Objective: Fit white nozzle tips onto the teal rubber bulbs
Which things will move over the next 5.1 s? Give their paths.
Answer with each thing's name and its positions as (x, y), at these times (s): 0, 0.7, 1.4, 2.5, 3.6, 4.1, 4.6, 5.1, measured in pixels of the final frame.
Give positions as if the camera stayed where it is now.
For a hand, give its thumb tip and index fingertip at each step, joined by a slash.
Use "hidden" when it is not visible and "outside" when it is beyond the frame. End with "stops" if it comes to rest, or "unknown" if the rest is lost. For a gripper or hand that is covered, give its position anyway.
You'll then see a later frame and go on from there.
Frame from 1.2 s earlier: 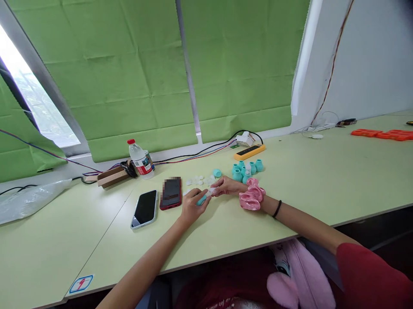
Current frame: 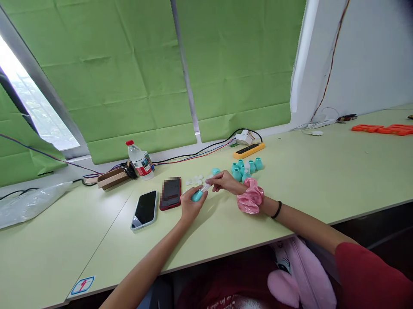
teal rubber bulb: (197, 196) (228, 176) (257, 174) stops
white nozzle tip: (206, 186) (230, 162) (257, 163) (252, 164) stops
left hand: (207, 193)/(204, 187) (207, 197)/(210, 192) (207, 198)/(210, 194) (204, 198)/(206, 186) (197, 196)/(202, 194) (197, 197)/(201, 186) (198, 198)/(203, 186) (200, 199)/(205, 190)
right hand: (207, 182)/(207, 184) (230, 154)/(227, 151) (254, 156)/(255, 157) (204, 194)/(195, 189) (207, 194)/(203, 191) (205, 195)/(203, 195) unknown

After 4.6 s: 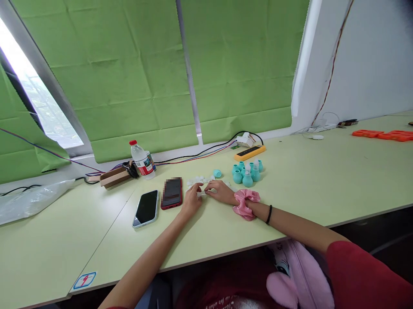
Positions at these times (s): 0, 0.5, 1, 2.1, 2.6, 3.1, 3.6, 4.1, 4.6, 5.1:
teal rubber bulb: (237, 177) (237, 177) (237, 177) (237, 177) (237, 177) (237, 177) (237, 177) (237, 177) (227, 178) (215, 180)
white nozzle tip: hidden (204, 192) (203, 193) (205, 193) (204, 190) (203, 191) (203, 192) (203, 191) (204, 194) (199, 183)
left hand: (199, 198)/(204, 186) (201, 199)/(206, 191) (202, 198)/(205, 185) (203, 198)/(205, 188) (203, 193)/(204, 186) (209, 194)/(208, 190) (209, 195)/(206, 193) (209, 194)/(206, 192) (209, 197)/(206, 190) (202, 186)/(200, 183)

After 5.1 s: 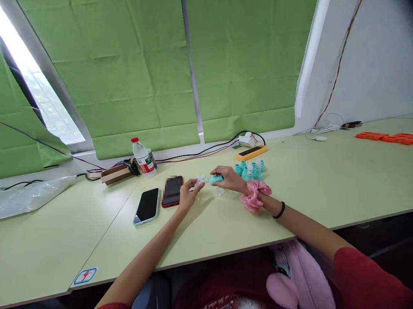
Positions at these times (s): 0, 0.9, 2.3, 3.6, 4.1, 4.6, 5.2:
teal rubber bulb: (217, 179) (207, 192) (198, 191) (196, 189) (195, 190) (197, 190) (198, 193)
white nozzle tip: (200, 182) (207, 186) (211, 190) (208, 187) (206, 187) (209, 188) (210, 194)
left hand: (203, 184)/(202, 181) (209, 198)/(209, 181) (209, 198)/(207, 190) (206, 191)/(205, 185) (206, 192)/(205, 186) (207, 193)/(206, 187) (207, 198)/(208, 192)
right hand: (214, 183)/(211, 176) (207, 189)/(206, 184) (210, 193)/(212, 192) unknown

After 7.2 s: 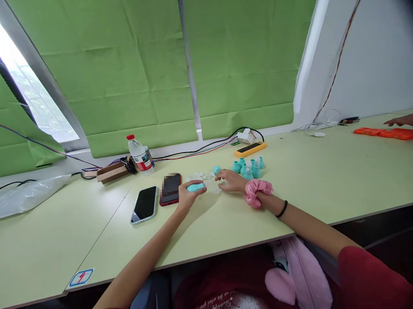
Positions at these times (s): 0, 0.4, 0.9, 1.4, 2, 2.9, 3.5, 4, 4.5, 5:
teal rubber bulb: (195, 187) (185, 183) (189, 185) (194, 188) (193, 187) (194, 189) (195, 191) (221, 181) (272, 171) (265, 169)
white nozzle tip: (206, 185) (195, 178) (199, 180) (204, 185) (204, 185) (206, 186) (208, 186) (223, 167) (269, 159) (266, 159)
left hand: (206, 189)/(203, 184) (196, 181)/(191, 176) (201, 184)/(197, 179) (205, 189)/(203, 183) (203, 188)/(202, 183) (204, 190)/(203, 185) (207, 190)/(203, 184) (216, 193)/(213, 181) (216, 200)/(220, 199) (198, 192)/(194, 190)
right hand: (220, 184)/(217, 181) (215, 180)/(211, 175) (215, 177)/(212, 176) (220, 178)/(215, 175) (214, 186)/(211, 181) (214, 186)/(210, 183) (214, 182)/(211, 184) (224, 160)/(225, 163) (265, 152)/(267, 154) (268, 147)/(271, 145)

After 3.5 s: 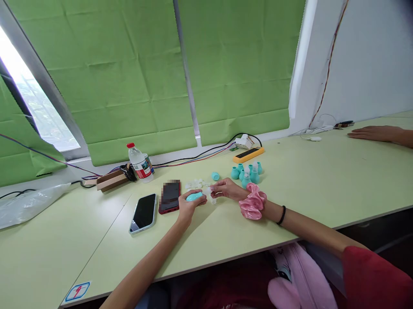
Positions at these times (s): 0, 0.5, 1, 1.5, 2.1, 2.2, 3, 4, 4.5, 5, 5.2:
teal rubber bulb: (194, 197) (220, 187) (270, 176) (262, 174) stops
white nozzle tip: (206, 192) (221, 173) (266, 164) stops
left hand: (206, 196)/(202, 191) (215, 199)/(212, 187) (216, 206)/(220, 204) (197, 198)/(194, 197) (198, 202)/(201, 199) (200, 201)/(201, 196) (200, 204)/(204, 200) (202, 201)/(202, 203) (200, 198)/(201, 196) stops
right hand: (212, 188)/(210, 190) (221, 166)/(223, 169) (262, 157)/(264, 159) (265, 152)/(268, 150) (200, 191)/(197, 191) (201, 190)/(198, 188) (208, 195)/(208, 195) (205, 198)/(203, 193) (204, 197)/(202, 194) stops

